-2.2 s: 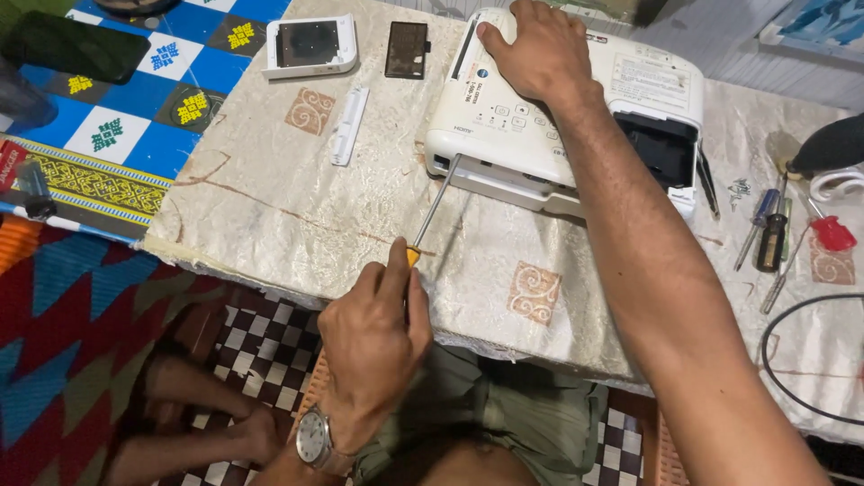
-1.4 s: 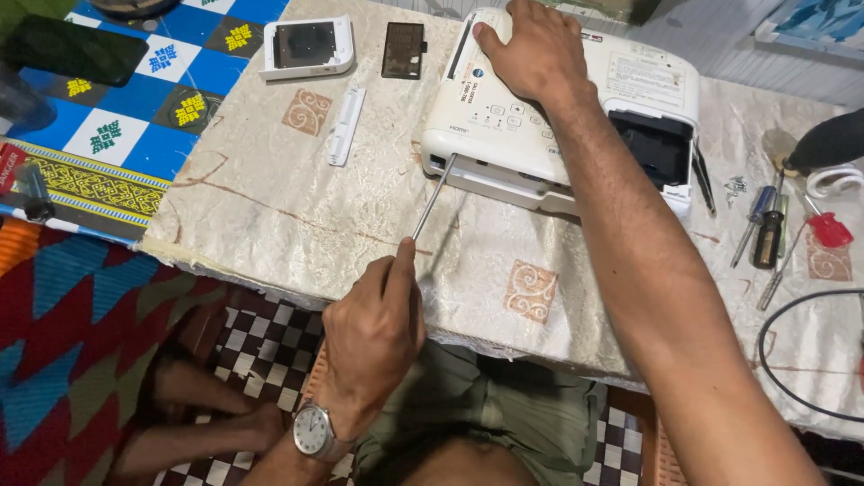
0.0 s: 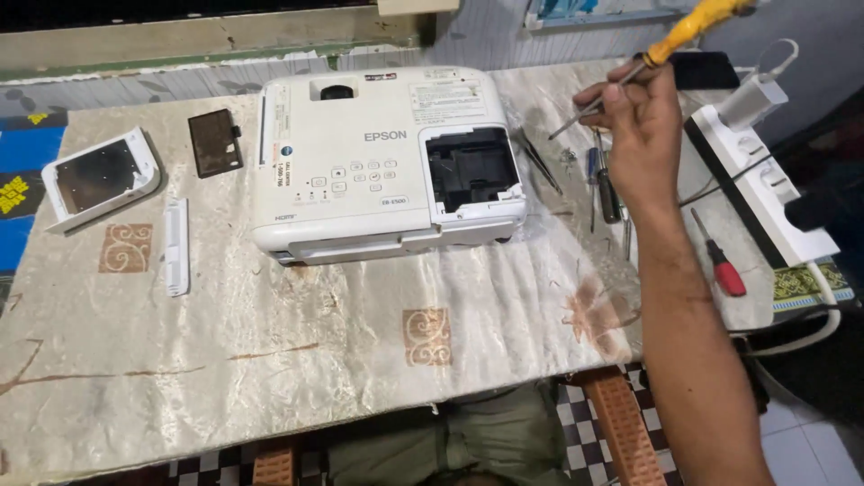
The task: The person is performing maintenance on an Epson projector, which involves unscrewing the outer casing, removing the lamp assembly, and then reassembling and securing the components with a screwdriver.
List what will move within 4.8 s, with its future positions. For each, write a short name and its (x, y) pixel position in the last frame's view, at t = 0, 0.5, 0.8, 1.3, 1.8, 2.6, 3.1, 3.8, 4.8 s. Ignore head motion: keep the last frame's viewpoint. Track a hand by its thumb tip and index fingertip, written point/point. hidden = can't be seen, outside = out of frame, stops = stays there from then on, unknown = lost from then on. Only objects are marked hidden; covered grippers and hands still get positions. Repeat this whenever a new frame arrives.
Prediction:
yellow-handled screwdriver: (651, 58) (639, 77) (549, 123) (522, 149) stops
black rectangular air filter: (215, 143) (215, 143) (215, 143) (215, 143) (215, 143) (215, 143) (215, 143) (212, 106) (242, 110)
right hand: (611, 87)/(614, 78) (605, 107)/(608, 103) (558, 149)/(559, 158) (539, 167)/(546, 168) (542, 170)/(550, 173) (542, 152)/(557, 168) (541, 154)/(554, 168) (543, 154)/(556, 173) (533, 161)/(546, 178)

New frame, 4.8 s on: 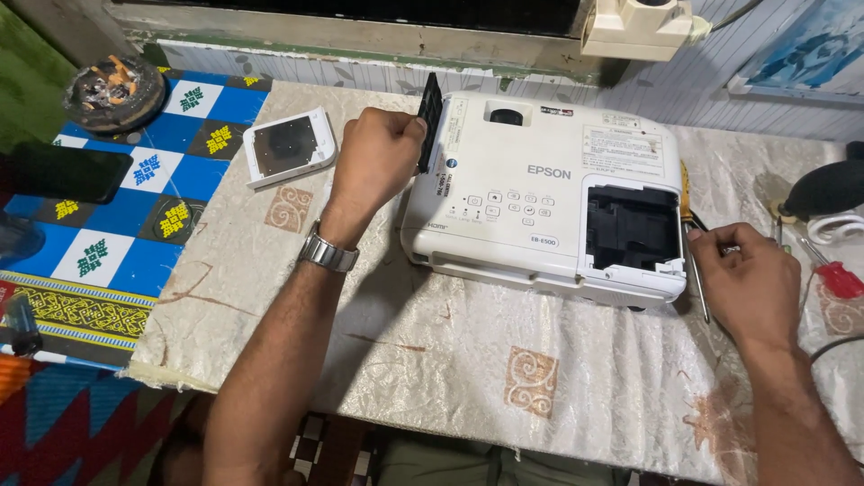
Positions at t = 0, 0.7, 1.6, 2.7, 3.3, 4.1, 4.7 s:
black rectangular air filter: (429, 119) (433, 110) (436, 122) (441, 123) (434, 139) stops
narrow white filter cover: (333, 209) (333, 209) hidden hidden hidden (330, 201) (390, 116)
left hand: (417, 123)/(403, 161) (419, 119)/(416, 153) (434, 106)/(435, 96) (429, 118)/(443, 116) (408, 133)/(437, 120) (331, 213)/(323, 208) (404, 124)/(391, 118)
right hand: (695, 232)/(702, 253) (694, 233)/(700, 253) (695, 233)/(701, 254) (691, 237)/(698, 251) (692, 238)/(696, 254) (702, 231)/(707, 249) (752, 188)/(754, 200)

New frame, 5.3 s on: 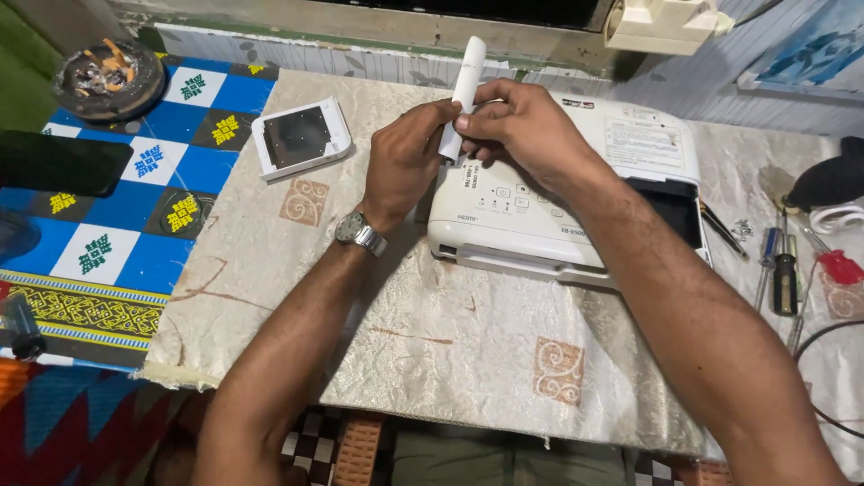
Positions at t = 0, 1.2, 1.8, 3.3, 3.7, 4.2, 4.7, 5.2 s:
narrow white filter cover: (462, 99) (460, 118) (457, 124) stops
left hand: (448, 121)/(456, 114) (449, 138)/(450, 111) (450, 147)/(451, 130) (456, 120)/(455, 109) (459, 91)/(457, 88) (466, 93)/(472, 101) (442, 150)/(447, 139) (295, 168)/(305, 153)
right hand: (459, 124)/(463, 108) (448, 144)/(474, 68) (452, 113)/(469, 82) (455, 84)/(456, 79) (471, 39)/(468, 70) (502, 10)/(493, 58) (722, 152)/(708, 149) (743, 175)/(741, 165)

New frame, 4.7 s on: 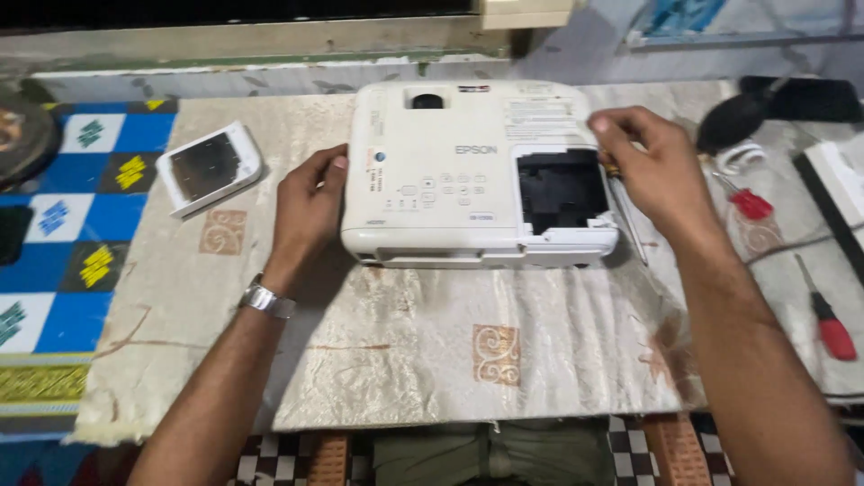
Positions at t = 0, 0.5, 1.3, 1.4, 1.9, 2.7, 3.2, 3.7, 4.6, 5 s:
yellow-handled screwdriver: (612, 167) (612, 167) (612, 167) (612, 167) (612, 167) (612, 167) (612, 167) (612, 167) (766, 172) (760, 206)
white square lamp cover: (209, 167) (211, 158) (670, 140) (646, 126) (585, 173) (574, 193) (566, 199) (562, 200) (569, 209) (549, 199)
left hand: (340, 161)/(348, 148) (204, 202)/(213, 185) (687, 134)/(737, 51) (661, 100)/outside (548, 143)/(552, 119) (542, 149)/(545, 126) (549, 199)/(554, 164) (535, 211)/(547, 177) (621, 266)/(642, 193) (600, 270)/(624, 212)
right hand: (601, 118)/(592, 117) (628, 136)/(625, 128) (634, 184)/(673, 145) (657, 178)/(679, 129) (658, 174)/(650, 166) (620, 208)/(623, 206) (606, 208)/(619, 188) (659, 172)/(627, 179) (707, 193)/(712, 190) (704, 210)/(708, 210)

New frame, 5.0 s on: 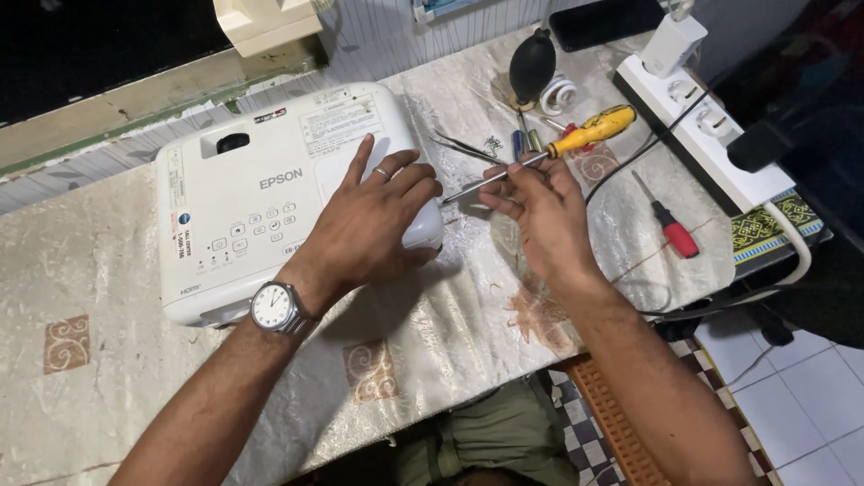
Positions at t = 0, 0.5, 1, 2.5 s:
yellow-handled screwdriver: (551, 150) (530, 157) (537, 151) (481, 175)
left hand: (436, 257)/(440, 194) (427, 256)/(438, 202) (427, 257)/(438, 205) (438, 206)/(450, 208)
right hand: (515, 166)/(521, 165) (508, 170)/(517, 169) (501, 168)/(505, 174) (586, 140)/(570, 135)

